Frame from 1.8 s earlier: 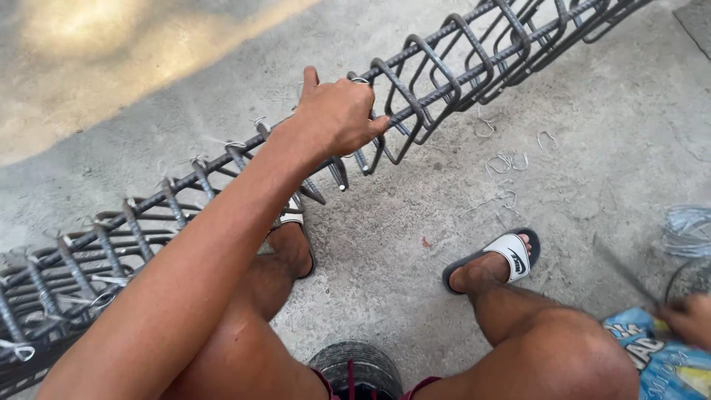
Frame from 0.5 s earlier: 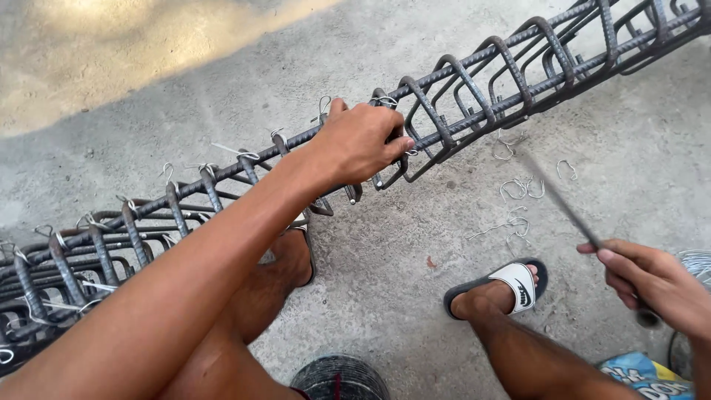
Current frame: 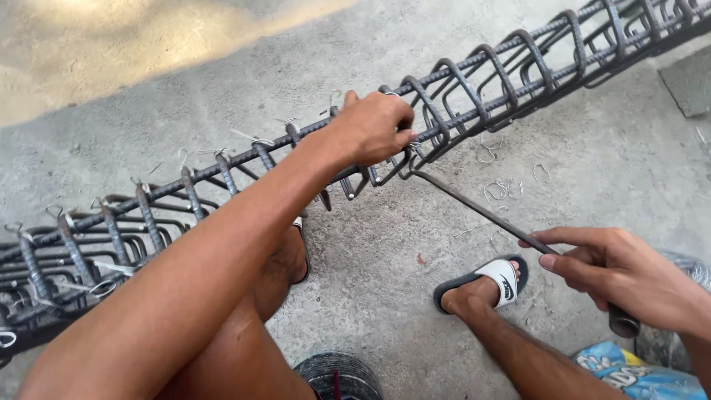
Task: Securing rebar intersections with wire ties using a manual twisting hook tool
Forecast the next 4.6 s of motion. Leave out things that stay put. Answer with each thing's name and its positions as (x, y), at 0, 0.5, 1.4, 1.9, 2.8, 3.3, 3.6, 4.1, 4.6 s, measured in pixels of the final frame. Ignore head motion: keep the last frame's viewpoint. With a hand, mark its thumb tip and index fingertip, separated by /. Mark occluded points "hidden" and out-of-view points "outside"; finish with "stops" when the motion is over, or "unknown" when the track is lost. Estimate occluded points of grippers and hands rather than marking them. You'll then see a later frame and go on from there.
T-handled metal twisting hook: (513, 230) (516, 223) (514, 227) (535, 226) (529, 200) (531, 197) (504, 238) (552, 258) (538, 269)
looped silver wire tie: (414, 153) (420, 155) (428, 149) (427, 155) (412, 149) (409, 146) (409, 137) stops
left hand: (410, 135)/(399, 146) (410, 136)/(405, 149) (421, 141)/(406, 147) (435, 146)/(407, 141) (414, 127)/(406, 138) (417, 125)/(404, 133) (413, 124)/(403, 129) (423, 147)/(384, 147) (411, 147)/(385, 157)
right hand: (546, 263)/(533, 254) (556, 252)/(530, 250) (561, 246)/(524, 249) (628, 275)/(550, 226) (626, 220)/(555, 202) (623, 224)/(555, 198) (566, 264)/(521, 241) (531, 285)/(556, 285) (532, 293)/(550, 293)

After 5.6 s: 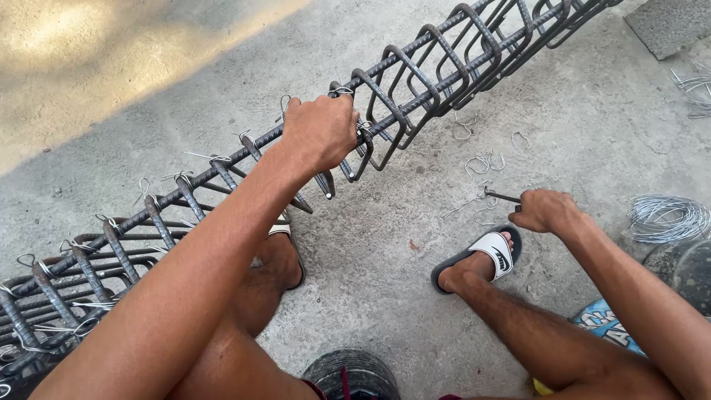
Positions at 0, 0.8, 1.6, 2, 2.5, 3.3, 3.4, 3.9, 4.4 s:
T-handled metal twisting hook: (514, 200) (519, 189) (515, 194) (521, 189) (528, 179) (605, 134) (603, 149) (595, 154) (600, 133)
bent silver wire tie: (488, 196) (488, 196) (488, 196) (488, 186) (494, 174) (526, 92) (495, 108) (436, 102) (450, 72)
left hand: (357, 117)/(343, 118) (342, 114)/(343, 129) (333, 136)/(345, 128) (345, 125)/(349, 130) (340, 119)/(347, 129) (396, 131)/(380, 126) (379, 124)/(378, 133) (441, 56)/(427, 79) (440, 46)/(454, 73)
right hand: (514, 219)/(528, 216) (514, 205)/(538, 214) (513, 200)/(535, 215) (526, 190)/(542, 201) (534, 185)/(547, 199) (662, 174)/(678, 147) (676, 186)/(679, 154) outside/(695, 163) outside/(693, 160)

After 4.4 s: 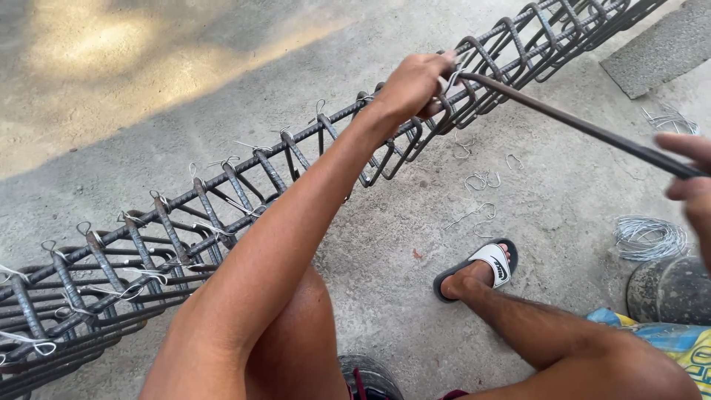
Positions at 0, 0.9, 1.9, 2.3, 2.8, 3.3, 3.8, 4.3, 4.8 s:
T-handled metal twisting hook: (578, 124) (412, 115) (398, 112) (400, 101) (511, 27) (435, 128) (400, 128) (485, 73) (602, 104)
bent silver wire tie: (454, 73) hidden hidden hidden (344, 62) (321, 74) (371, 94) (433, 120) (515, 153)
left hand: (445, 54)/(456, 79) (353, 55)/(334, 21) (340, 65)/(325, 39) (339, 69)/(323, 41) (358, 61)/(355, 37) (331, 75)/(327, 67) (318, 76)/(313, 75) (439, 50)/(435, 61) (512, 110)/(512, 120)
right hand: (683, 186)/(652, 143) (445, 166)/(438, 128) (436, 154)/(423, 124) (435, 139)/(425, 117) (526, 85)/(522, 42) (449, 173)/(445, 148) (426, 174)/(423, 163) (469, 145)/(471, 130) (536, 154)/(529, 141)

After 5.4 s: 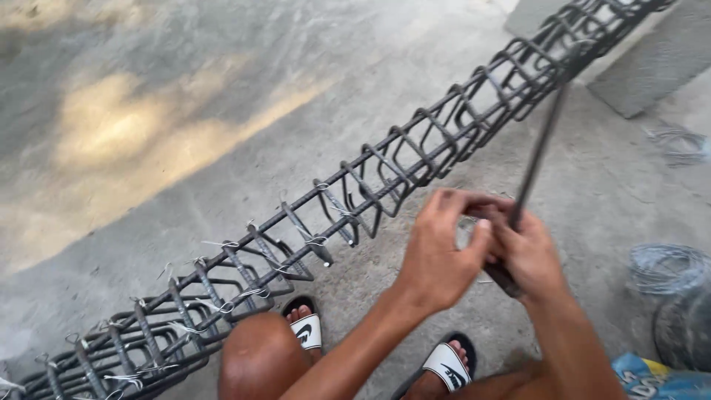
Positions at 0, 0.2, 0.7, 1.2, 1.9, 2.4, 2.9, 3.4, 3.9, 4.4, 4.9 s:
T-handled metal twisting hook: (534, 164) (551, 156) (526, 190) (512, 204) (524, 201) (472, 224) (493, 214) (513, 220) (518, 198) (480, 194) (467, 199)
bent silver wire tie: hidden hidden hidden (475, 226) (489, 258) (468, 259) (470, 251) (477, 255) (472, 229) (444, 220) (436, 214)
left hand: (485, 230)/(491, 207) (497, 226)/(490, 223) (475, 234)/(462, 264) (455, 214)/(462, 241) (479, 254)/(439, 274) (460, 257)/(431, 277) (462, 231)/(440, 261) (474, 232)/(448, 266) (453, 200)/(484, 211) (418, 192)/(437, 201) (415, 181)/(443, 200)
right hand: (484, 212)/(473, 210) (512, 230)/(504, 220) (495, 254)/(487, 246) (504, 226)/(484, 239) (504, 252)/(498, 277) (477, 259)/(483, 285) (499, 261)/(488, 286) (505, 260)/(509, 284) (502, 241)/(500, 265) (468, 227)/(468, 255) (460, 228)/(455, 247)

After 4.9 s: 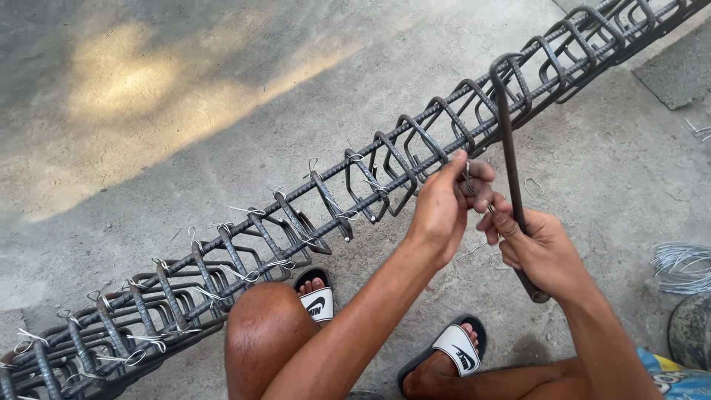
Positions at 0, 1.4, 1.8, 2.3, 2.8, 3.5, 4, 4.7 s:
T-handled metal twisting hook: (512, 176) (422, 130) (412, 129) (387, 119) (384, 127) (390, 111) (381, 105) (387, 108)
bent silver wire tie: (475, 189) hidden hidden (363, 142) hidden hidden hidden hidden
left hand: (457, 151)/(487, 174) (351, 99)/(348, 112) (353, 131)/(356, 142) (360, 138)/(363, 146) (352, 152)/(350, 160) (358, 128)/(350, 134) (366, 126)/(352, 128) (397, 144)/(359, 137)
right hand: (500, 207)/(491, 226) (435, 167)/(434, 171) (429, 159)/(425, 163) (404, 147)/(408, 155) (397, 146)/(404, 155) (403, 145)/(402, 148) (401, 139)/(400, 143) (397, 139)/(395, 141)

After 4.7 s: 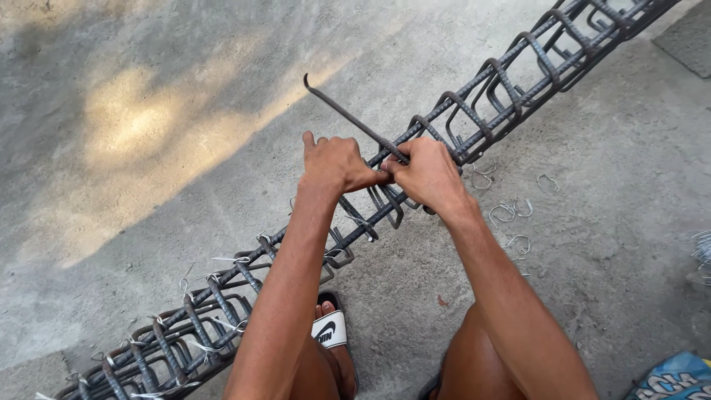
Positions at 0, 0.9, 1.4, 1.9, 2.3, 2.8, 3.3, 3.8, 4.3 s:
T-handled metal twisting hook: (375, 137) (381, 127) (395, 129) (424, 137) (454, 165) (475, 195) (423, 228) (422, 231) (425, 225)
left hand: (390, 175)/(352, 168) (395, 167)/(356, 157) (375, 158)/(357, 139) (365, 155)/(356, 133) (375, 145)/(362, 147) (365, 132)/(361, 128) (359, 136)/(362, 132) (370, 143)/(365, 141) (379, 140)/(369, 143)
right hand: (390, 168)/(389, 170) (393, 161)/(401, 123) (409, 161)/(419, 128) (431, 170)/(437, 145) (466, 196)/(465, 178) (491, 212)/(490, 222) (436, 235)/(431, 261) (431, 239)/(424, 260) (440, 240)/(448, 254)

